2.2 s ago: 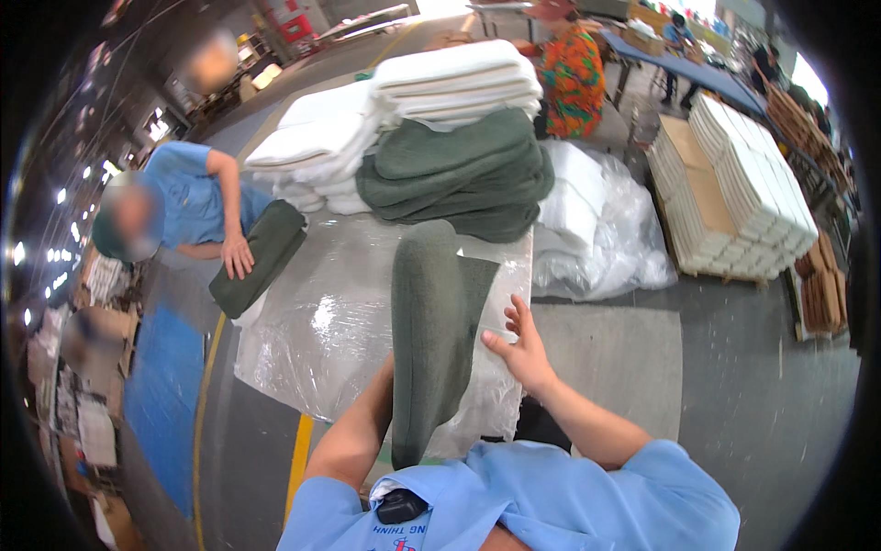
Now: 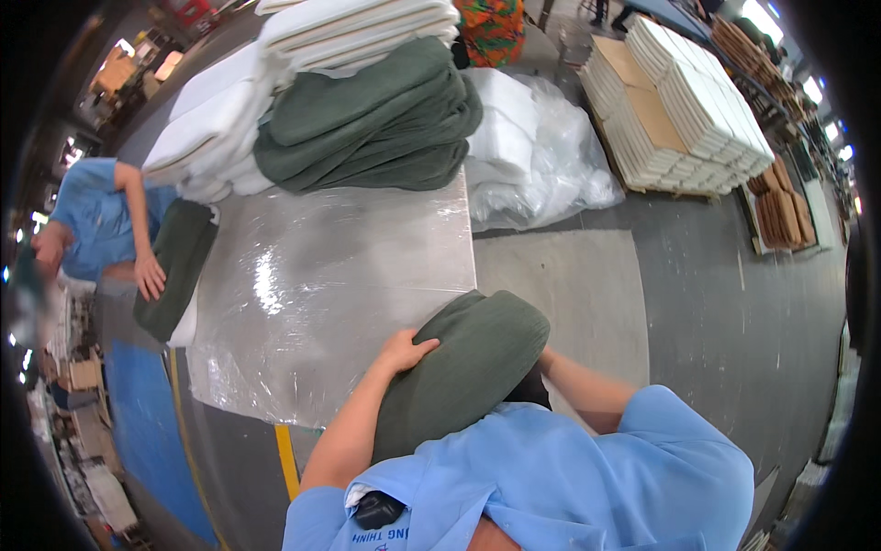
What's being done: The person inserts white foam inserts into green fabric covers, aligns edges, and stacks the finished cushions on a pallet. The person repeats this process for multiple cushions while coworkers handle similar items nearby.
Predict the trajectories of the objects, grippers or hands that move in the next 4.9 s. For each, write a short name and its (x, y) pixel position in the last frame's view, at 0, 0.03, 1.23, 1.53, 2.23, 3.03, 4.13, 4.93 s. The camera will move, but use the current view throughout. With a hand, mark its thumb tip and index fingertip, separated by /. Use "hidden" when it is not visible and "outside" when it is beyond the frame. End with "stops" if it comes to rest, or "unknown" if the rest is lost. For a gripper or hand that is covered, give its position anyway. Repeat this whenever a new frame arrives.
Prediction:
green fabric-covered foam cushion: (461, 369) (461, 368) (455, 372) (445, 365) (450, 367) (430, 353) (408, 331) (394, 336)
left hand: (436, 334)/(422, 341) (434, 333)/(421, 340) (399, 324)/(391, 334) (395, 378)/(390, 365) (403, 375)/(392, 360) (322, 386)/(340, 366) (298, 396)/(316, 374) (298, 406)/(316, 394)
right hand: (500, 336)/(499, 336) (508, 321)/(508, 320) (434, 294)/(441, 289) (477, 314)/(466, 282) (482, 317)/(486, 287) (493, 244)/(474, 268) (500, 244)/(481, 257) (478, 247)/(462, 251)

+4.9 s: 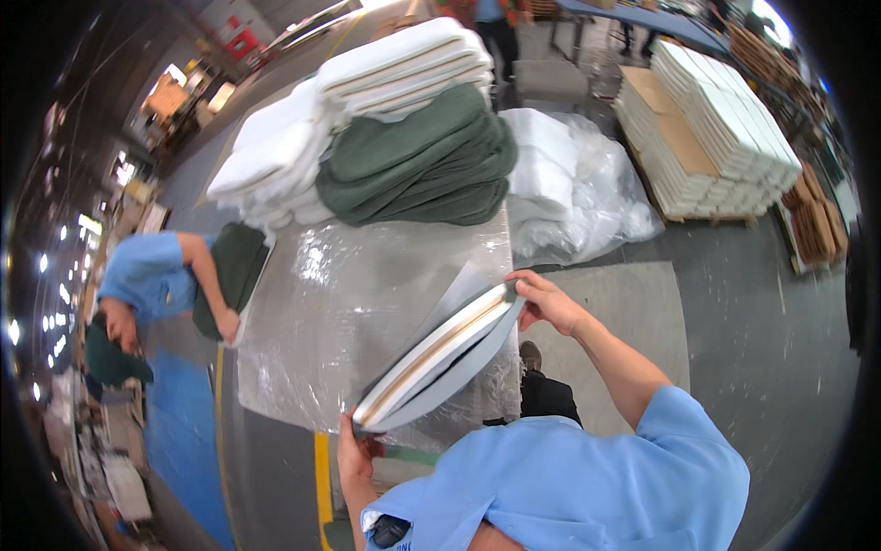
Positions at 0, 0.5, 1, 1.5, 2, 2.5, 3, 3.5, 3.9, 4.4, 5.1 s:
green fabric-covered foam cushion: (440, 355) (443, 343) (443, 345) (465, 328) (486, 328) (490, 324) (491, 328) (478, 325) (472, 329) (455, 329) (416, 341)
left hand: (342, 413)/(361, 406) (368, 424)/(376, 404) (438, 445)/(406, 409) (464, 393)/(454, 358) (478, 243)/(480, 220) (485, 233)/(490, 225) (473, 236)/(482, 235) (460, 241)/(471, 245) (452, 242)/(461, 243) (468, 206)/(453, 210) (396, 251)/(396, 235)
right hand: (520, 277)/(506, 282) (519, 241)/(517, 258) (496, 219)/(491, 243) (467, 239)/(477, 233) (489, 261)/(491, 233) (497, 235)/(501, 243) (479, 262)/(491, 264) (472, 223)/(463, 230) (460, 229)/(455, 232) (442, 251)/(448, 227) (427, 271)/(400, 289)

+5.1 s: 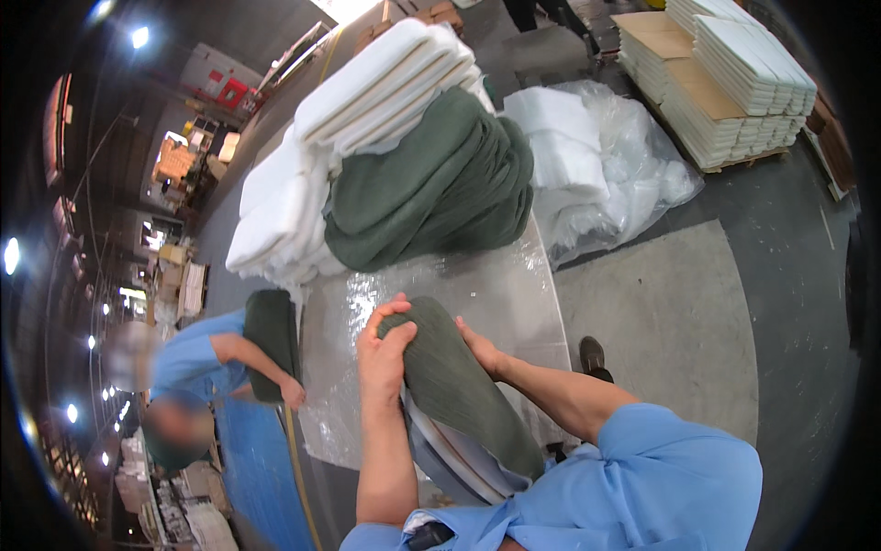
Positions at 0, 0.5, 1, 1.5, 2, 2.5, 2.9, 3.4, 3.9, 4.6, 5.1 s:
green fabric-covered foam cushion: (457, 399) (424, 425) (459, 414) (477, 376) (504, 371) (527, 364) (510, 374) (517, 375) (525, 371) (493, 360) (464, 400)
left hand: (409, 327)/(405, 307) (326, 403)/(314, 387) (365, 455)/(364, 448) (450, 476)/(431, 456) (538, 461)/(512, 431) (507, 439)/(513, 409) (420, 222)/(461, 217) (435, 284)/(459, 273) (491, 297)/(508, 292) (442, 271)/(474, 284) (351, 363)/(363, 368)
right hand: (456, 316)/(434, 338) (509, 409)/(501, 430) (525, 301)/(508, 322) (496, 227)/(492, 250) (458, 268)/(452, 255) (453, 284)/(447, 284) (453, 302)/(449, 299) (464, 316)/(464, 318) (486, 324)/(473, 326) (479, 324)/(470, 323) (519, 338)/(507, 331)

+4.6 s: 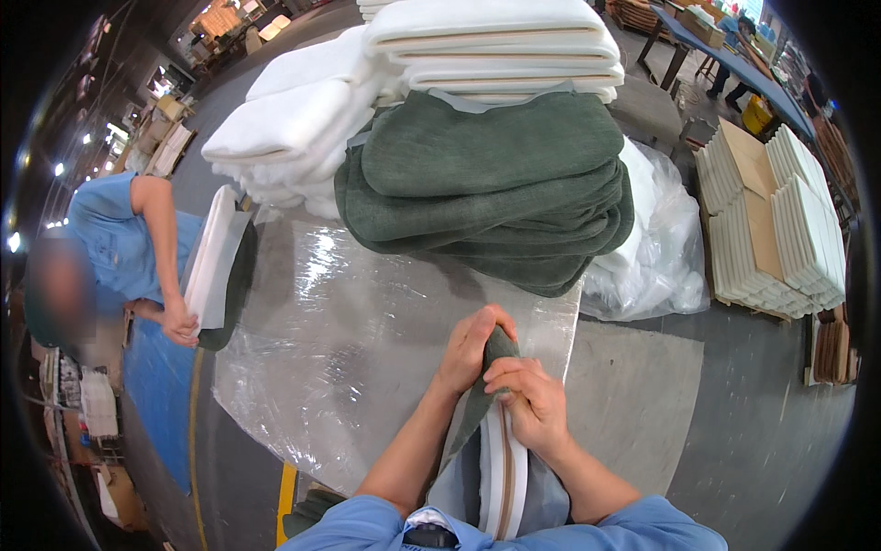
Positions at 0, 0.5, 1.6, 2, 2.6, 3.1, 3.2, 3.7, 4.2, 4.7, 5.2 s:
green fabric-covered foam cushion: (498, 444) (423, 442) (478, 455) (501, 446) (514, 441) (518, 440) (522, 440) (518, 443) (521, 438) (516, 446) (485, 437)
left hand: (485, 308)/(507, 336) (305, 352)/(317, 362) (457, 504)/(420, 452) (510, 449)/(471, 389) (536, 327)/(542, 307) (539, 323)/(535, 316) (543, 323)/(539, 318) (523, 331)/(523, 328) (521, 332)/(521, 328) (514, 333)/(514, 330) (489, 474)/(458, 436)
right hand: (497, 392)/(491, 390) (533, 426)/(520, 408) (521, 360)/(546, 323) (554, 343)/(545, 332) (553, 339)/(559, 343) (544, 338)/(556, 357) (545, 342)/(557, 357) (508, 370)/(521, 365) (538, 315)/(523, 302) (522, 318)/(520, 315) (484, 309)/(492, 305)

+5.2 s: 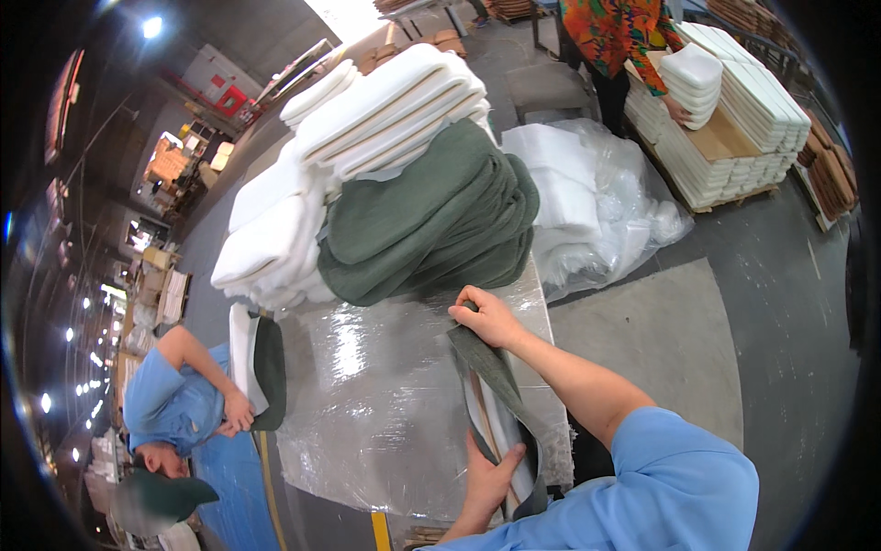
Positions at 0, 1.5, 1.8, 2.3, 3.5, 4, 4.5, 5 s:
green fabric-covered foam cushion: (498, 410) (438, 456) (440, 460) (453, 427) (485, 425) (488, 412) (487, 423) (489, 422)
left hand: (514, 440)/(482, 422) (370, 446)/(357, 430) (369, 430)/(348, 419) (431, 426)/(407, 416) (457, 442)/(462, 435) (454, 445)/(462, 437) (437, 447)/(429, 441) (388, 354)/(401, 356)
right hand: (452, 311)/(462, 308) (509, 437)/(500, 453) (516, 459)/(517, 439) (469, 421)/(469, 402) (454, 397)/(444, 359) unknown

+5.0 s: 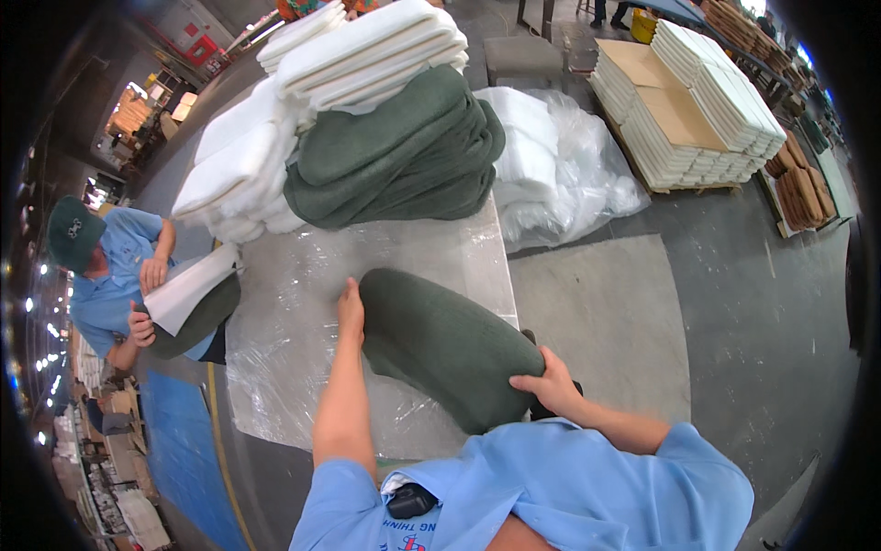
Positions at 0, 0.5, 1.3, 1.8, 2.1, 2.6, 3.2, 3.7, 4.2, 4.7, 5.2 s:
green fabric-covered foam cushion: (447, 347) (443, 336) (479, 293) (446, 300) (474, 359) (487, 369) (518, 374) (520, 375) (506, 380) (454, 357) (455, 343)
left hand: (350, 276)/(361, 282) (321, 330)/(351, 332) (388, 306)/(400, 301) (449, 287)/(465, 292) (492, 344)/(503, 359) (491, 351)/(491, 361) (492, 329)/(482, 340) (491, 331)/(482, 337) (425, 429)/(420, 428) (416, 399)/(379, 397) (403, 406)/(383, 399)
right hand: (515, 382)/(521, 355) (534, 364)/(528, 325) (523, 312)/(525, 280) (503, 339)/(514, 292) (513, 357)/(507, 336) (513, 369)/(505, 362) (545, 336)/(527, 336) (537, 334)/(520, 338) (559, 292)/(555, 291) (475, 313)/(473, 267) (417, 405)/(393, 384)

